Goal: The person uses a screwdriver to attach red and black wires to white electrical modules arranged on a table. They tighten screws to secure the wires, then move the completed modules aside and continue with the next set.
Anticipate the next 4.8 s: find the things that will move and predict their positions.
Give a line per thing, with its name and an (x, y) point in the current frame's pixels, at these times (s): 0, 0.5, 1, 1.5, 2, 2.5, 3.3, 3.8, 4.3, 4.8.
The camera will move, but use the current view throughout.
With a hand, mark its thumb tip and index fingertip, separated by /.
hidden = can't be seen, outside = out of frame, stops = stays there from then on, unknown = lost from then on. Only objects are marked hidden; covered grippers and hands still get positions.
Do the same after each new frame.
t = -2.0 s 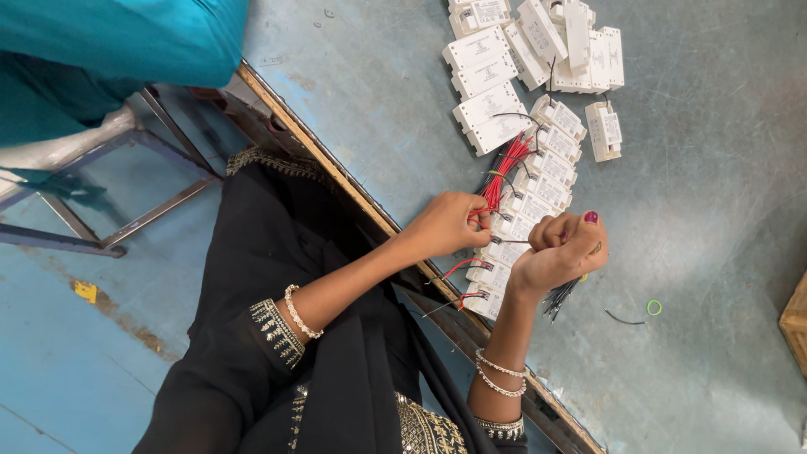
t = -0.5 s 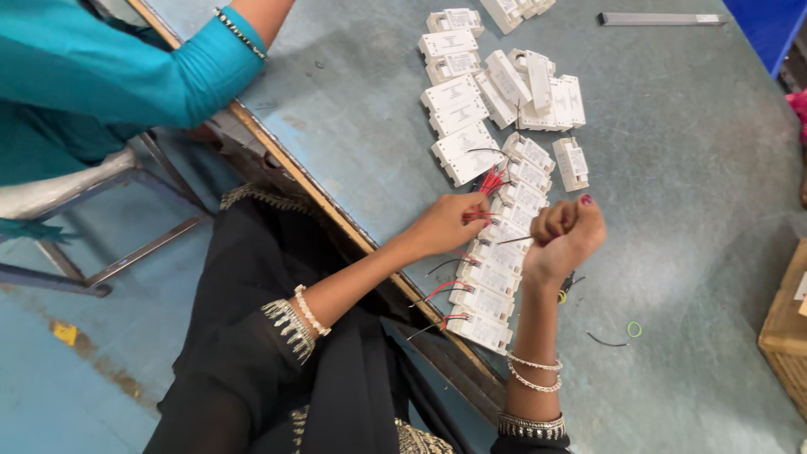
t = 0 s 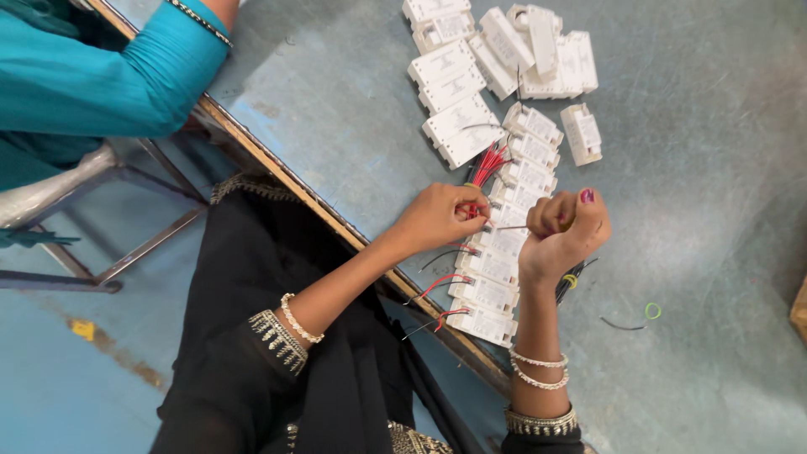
few short red wires: (470, 209) (476, 213) (477, 216) (479, 215) (478, 212) (482, 210) (483, 217) (489, 217) (471, 204) (480, 197)
left hand: (484, 223)/(482, 213) (484, 228)/(477, 221) (486, 233)/(475, 224) (484, 231)/(474, 226) (483, 231)/(472, 224) (488, 230)/(473, 223) (493, 234)/(470, 224) (494, 234)/(478, 225) (489, 216)/(485, 217) (500, 207)/(499, 209)
right hand: (589, 194)/(573, 225) (585, 191)/(570, 225) (579, 194)/(566, 225) (574, 194)/(561, 225) (580, 193)/(567, 222) (579, 197)/(567, 223) (578, 198)/(567, 227) (579, 194)/(565, 224) (591, 189)/(579, 218) (522, 217)/(512, 210)

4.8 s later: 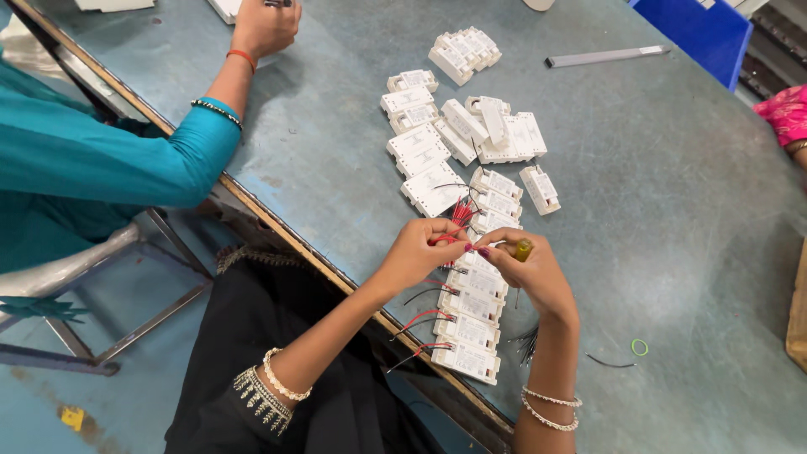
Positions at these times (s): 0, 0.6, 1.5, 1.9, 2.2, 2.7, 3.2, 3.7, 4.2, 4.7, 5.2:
yellow-handled screwdriver: (521, 259) (540, 248) (511, 255) (512, 256) (512, 254) (511, 257) (517, 258) (515, 261) (514, 261) (514, 261) (527, 248)
few short red wires: (450, 238) (440, 243) (457, 256) (458, 256) (458, 256) (459, 255) (461, 256) (463, 257) hidden hidden hidden
left hand: (467, 245)/(467, 247) (454, 251)/(450, 248) (461, 264)/(456, 260) (462, 267)/(457, 264) (463, 266)/(456, 265) (461, 269)/(457, 262) (465, 266)/(460, 265) (465, 264)/(457, 262) (464, 264)/(454, 267) (473, 267)/(465, 268) (475, 227)/(471, 234)
right hand: (485, 250)/(477, 246) (524, 220)/(518, 225) (531, 224)/(534, 260) (531, 228)/(533, 262) (533, 225)/(536, 259) (533, 227)/(534, 260) (543, 229)/(544, 263) (541, 231)/(541, 266) (531, 230)/(536, 265) (532, 232)/(535, 265) (558, 231)/(547, 262)

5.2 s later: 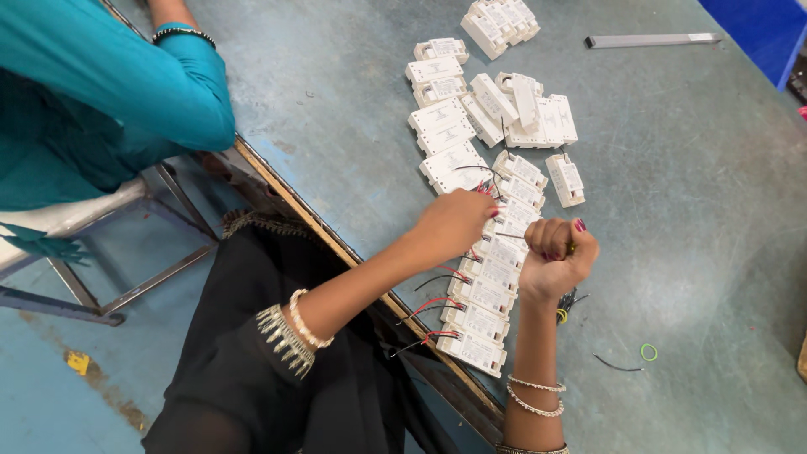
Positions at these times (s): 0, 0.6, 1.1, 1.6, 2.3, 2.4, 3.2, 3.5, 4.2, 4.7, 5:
yellow-handled screwdriver: (545, 241) (536, 243) (536, 242) (535, 242) (549, 238) (545, 241) (402, 150) (397, 147) (392, 153) (399, 151) (402, 154)
set of four white modules: (482, 310) (482, 310) (482, 310) (482, 310) (482, 310) (482, 310) (482, 310) (465, 310) (561, 296) (712, 211) (781, 217)
left hand: (491, 213)/(485, 220) (481, 229)/(480, 226) (480, 230)/(477, 229) (485, 233)/(481, 232) (507, 265)/(513, 223) (506, 255)/(513, 231) (396, 172)/(410, 183) (392, 171)/(407, 183) (389, 176)/(405, 188) stops
right hand: (581, 226)/(564, 257) (567, 224)/(557, 257) (568, 223)/(557, 256) (568, 222)/(559, 255) (591, 213)/(568, 248) (591, 223)/(560, 242) (444, 350)/(472, 270) (425, 364)/(455, 273) (512, 305)/(565, 269) (646, 208)/(684, 188) (512, 174)/(520, 159)

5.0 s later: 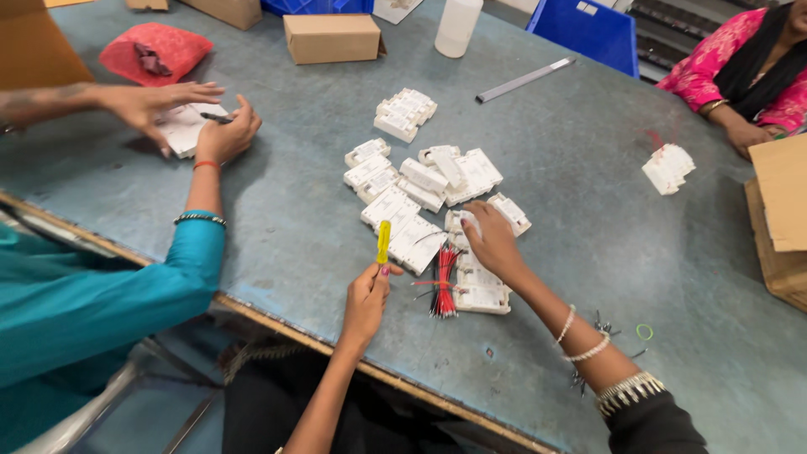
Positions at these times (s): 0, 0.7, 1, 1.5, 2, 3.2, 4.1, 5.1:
yellow-handled screwdriver: (383, 250) (424, 268) (491, 258) (461, 268) (456, 269) (469, 263) (566, 264) (542, 304)
banded bundle of red and black wires: (444, 282) (444, 282) (444, 282) (436, 285) (423, 280) (405, 280) (359, 272) (359, 272)
set of five white modules: (478, 262) (494, 317) (501, 315) stops
small bunch of loose red wires: hidden hidden hidden hidden hidden (440, 262) (490, 293) (478, 298)
left hand: (386, 270)/(400, 275) (422, 293)/(437, 301) (464, 288)/(461, 303) (439, 285)/(425, 275) (430, 284)/(411, 268) (411, 285)/(408, 274) (484, 294)/(480, 287) (485, 316)/(477, 314)
right hand: (470, 226)/(471, 211) (488, 284)/(497, 260) (486, 263)/(482, 251) (442, 270)/(451, 271) (434, 268)/(432, 267) (463, 245)/(458, 249) (570, 249)/(559, 262) (564, 284)/(551, 313)

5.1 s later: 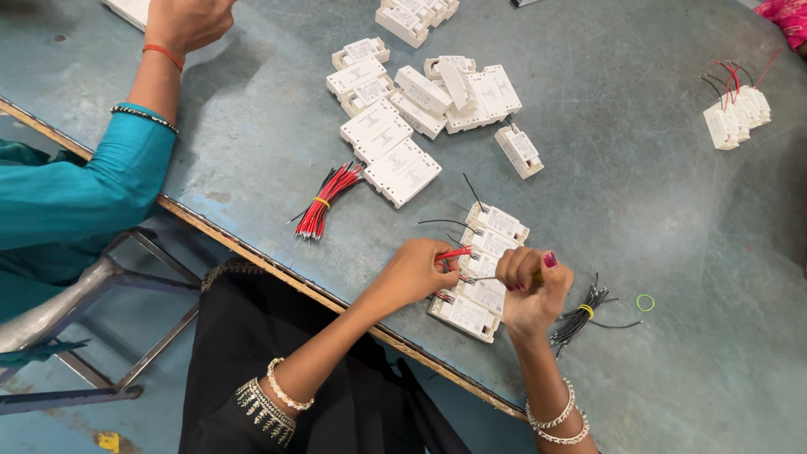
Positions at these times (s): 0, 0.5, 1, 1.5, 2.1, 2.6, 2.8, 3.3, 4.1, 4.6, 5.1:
yellow-handled screwdriver: (520, 277) (518, 276) (516, 276) (524, 269) (531, 263) (526, 264) (525, 264) (524, 262) (518, 259) (532, 257) (527, 223)
small bunch of loose red wires: (451, 255) (457, 254) (459, 256) (455, 262) (514, 209) (475, 221) (468, 224) (471, 226) (474, 228) (453, 222) (477, 212)
left hand: (454, 276)/(448, 272) (458, 279)/(449, 272) (461, 278)/(450, 274) (459, 272)/(453, 272) (502, 214)/(504, 218) (473, 244)/(465, 240) (470, 248)/(460, 246) (469, 254)/(455, 249) (472, 252)/(456, 251) (458, 228)/(455, 239) (476, 217)/(468, 208)
right hand: (551, 259)/(529, 289) (551, 258)/(529, 288) (550, 257)/(529, 286) (566, 245)/(542, 275) (569, 248)/(539, 270) (559, 252)/(531, 274) (558, 252)/(531, 275) (552, 250)/(532, 274) (545, 245)/(527, 271) (574, 237)/(548, 264) (562, 195)/(540, 226)

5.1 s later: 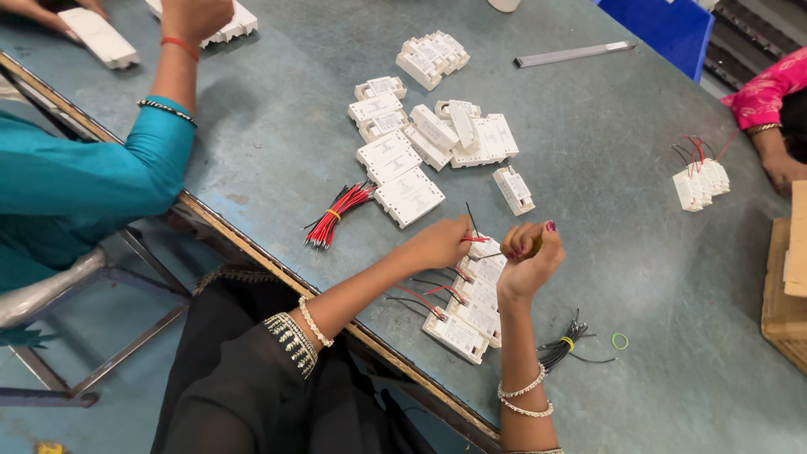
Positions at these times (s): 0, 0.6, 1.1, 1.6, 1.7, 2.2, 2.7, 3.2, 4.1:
yellow-handled screwdriver: (520, 248) (513, 247) (512, 247) (511, 246) (511, 247) (510, 247) (543, 241) (532, 227) (527, 227)
small bunch of loose red wires: (472, 240) (466, 235) (463, 230) (463, 231) (464, 231) (475, 241) (477, 183) (479, 213) (478, 213)
left hand: (471, 244)/(464, 235) (466, 240)/(459, 234) (463, 246)/(463, 242) (467, 250)/(459, 245) (467, 249)/(461, 242) (472, 257)/(467, 250) (476, 188)/(471, 192) (477, 232)/(472, 229) (471, 219)/(471, 216)
right hand: (552, 226)/(531, 253) (545, 223)/(526, 251) (541, 225)/(523, 252) (541, 221)/(523, 249) (542, 222)/(524, 250) (540, 222)/(521, 249) (579, 220)/(552, 243) (568, 205)/(546, 230) (563, 204)/(540, 230)

